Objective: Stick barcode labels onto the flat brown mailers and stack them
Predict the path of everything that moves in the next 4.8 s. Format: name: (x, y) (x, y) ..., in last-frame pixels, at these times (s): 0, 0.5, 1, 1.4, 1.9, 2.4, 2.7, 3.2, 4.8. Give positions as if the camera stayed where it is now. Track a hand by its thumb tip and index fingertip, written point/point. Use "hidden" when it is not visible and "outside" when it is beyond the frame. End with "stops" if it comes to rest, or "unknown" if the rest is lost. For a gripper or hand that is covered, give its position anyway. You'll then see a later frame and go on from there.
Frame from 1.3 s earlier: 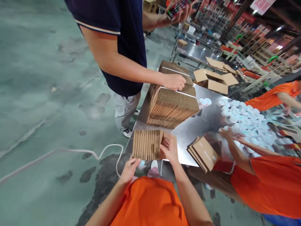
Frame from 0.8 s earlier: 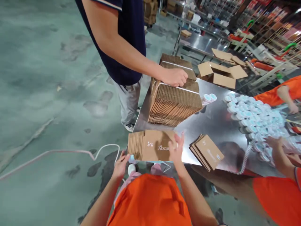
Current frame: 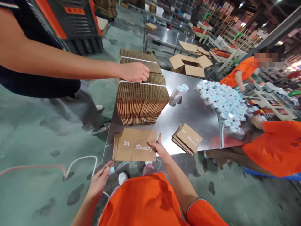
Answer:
light blue label backing strip: (112, 169) (144, 161) (144, 156) (143, 155) (144, 155) (140, 155) (135, 155) (146, 159) hidden
flat brown mailer: (137, 145) (139, 144) (139, 144) (139, 144) (139, 144) (139, 144) (141, 144) (191, 138) (190, 137)
small white barcode label: hidden (166, 137) (153, 140) (152, 139) (152, 140) (153, 139) (153, 139) (201, 139) (198, 139)
left hand: (111, 166)/(115, 164) (142, 159)/(144, 160) (145, 151)/(144, 153) (145, 151)/(144, 152) (145, 151)/(144, 153) (140, 150)/(140, 151) (132, 149)/(132, 151) (145, 158)/(146, 155) unknown
right hand: (149, 142)/(160, 134) (166, 138)/(166, 137) (155, 139)/(154, 142) (154, 139)/(154, 142) (151, 138)/(154, 142) (157, 140)/(158, 137) (152, 145)/(155, 139) (198, 139)/(204, 140) (154, 137)/(154, 139)

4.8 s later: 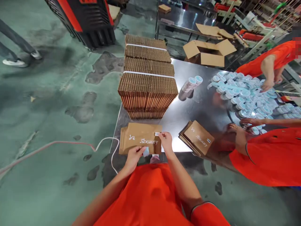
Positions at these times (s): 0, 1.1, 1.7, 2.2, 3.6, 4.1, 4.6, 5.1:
light blue label backing strip: hidden (147, 151) (137, 150) (147, 155) (144, 152) (144, 151) (144, 152) (135, 149)
flat brown mailer: (143, 138) (143, 138) (144, 139) (201, 137) stops
small white barcode label: (158, 134) (158, 134) (158, 134) (213, 139) stops
right hand: (160, 133)/(160, 136) (158, 133)/(162, 134) (156, 141)/(160, 135) (209, 141)/(219, 141) (160, 133)/(158, 136) (159, 132)/(157, 135) (156, 133)/(160, 132) (158, 138)/(160, 134)

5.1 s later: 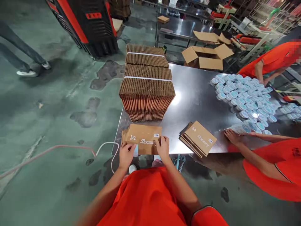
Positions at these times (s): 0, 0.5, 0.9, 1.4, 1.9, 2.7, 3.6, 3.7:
light blue label backing strip: (135, 150) (148, 155) (148, 151) (147, 154) (145, 153) (144, 152) (140, 151) (137, 150)
flat brown mailer: (144, 139) (203, 136) (203, 138) stops
small white barcode label: (157, 135) (215, 141) (212, 144) stops
small white barcode label: hidden hidden hidden (147, 151) (157, 136) stops
left hand: (136, 145)/(134, 151) (148, 152)/(149, 150) (149, 152)/(151, 149) (147, 152)/(148, 155) unknown
right hand: (158, 140)/(160, 136) (206, 142)/(215, 141) (170, 143)/(169, 140) (150, 152)/(150, 153) (159, 135)/(158, 137) (159, 134)/(157, 136) (161, 136)/(162, 134) (159, 139)/(160, 136)

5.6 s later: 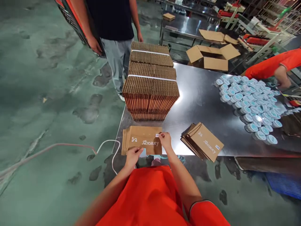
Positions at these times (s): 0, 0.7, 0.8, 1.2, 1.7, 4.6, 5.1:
flat brown mailer: (145, 141) (145, 141) (145, 141) (149, 143) (183, 142) (219, 142) hidden
flat brown mailer: hidden hidden hidden hidden (147, 143) (195, 139) (208, 142)
small white barcode label: (158, 135) (158, 135) (159, 136) (162, 138) (200, 143) (225, 149) hidden
small white barcode label: hidden hidden hidden hidden hidden (211, 142) (219, 145)
left hand: (144, 147)/(142, 153) (144, 148)/(142, 153) (145, 148)/(143, 154) (142, 146)/(140, 149) (138, 148)/(137, 146) (140, 149)/(139, 147) (151, 150)/(152, 147)
right hand: (159, 135)/(158, 136) (156, 135)/(161, 137) (157, 135)/(162, 137) (163, 140)/(164, 141) (198, 145)/(197, 144) (205, 145)/(208, 144) (172, 141)/(171, 139)

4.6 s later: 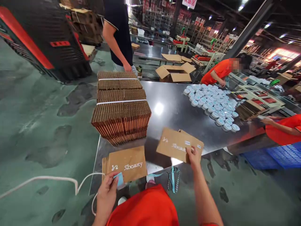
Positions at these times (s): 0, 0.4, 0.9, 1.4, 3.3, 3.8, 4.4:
light blue label backing strip: (119, 180) (129, 175) (128, 178) (123, 176) (125, 179) (130, 177) (128, 181)
flat brown mailer: (175, 145) (186, 144) (186, 144) (186, 144) hidden hidden hidden
flat brown mailer: (127, 164) (127, 164) (127, 164) (127, 164) (187, 145) stops
small white barcode label: (188, 143) (195, 144) (195, 144) (195, 144) hidden hidden hidden
small white barcode label: hidden hidden (125, 172) (137, 153) (199, 144) (193, 144) (193, 144)
small white barcode label: hidden hidden hidden hidden hidden (129, 174) (136, 158)
left hand: (120, 176)/(119, 174) (132, 172)/(133, 168) (128, 174)/(127, 183) (124, 171)/(124, 177) (126, 175)/(126, 174) (131, 174)/(132, 169) (128, 173)/(128, 179)
right hand: (184, 147)/(187, 146) (153, 155)/(152, 153) (129, 172)/(131, 174) (140, 152)/(141, 155) (196, 147)/(200, 146) (134, 168)/(133, 167) (139, 157)/(139, 159)

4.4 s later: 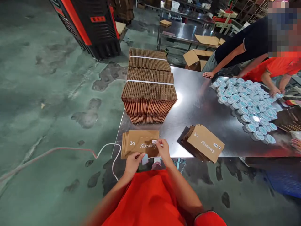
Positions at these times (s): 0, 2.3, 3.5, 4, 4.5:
light blue label backing strip: (144, 159) hidden (143, 155) (141, 154) (141, 155)
flat brown mailer: (143, 143) hidden (209, 143) stops
small white barcode label: (155, 142) hidden (220, 146) stops

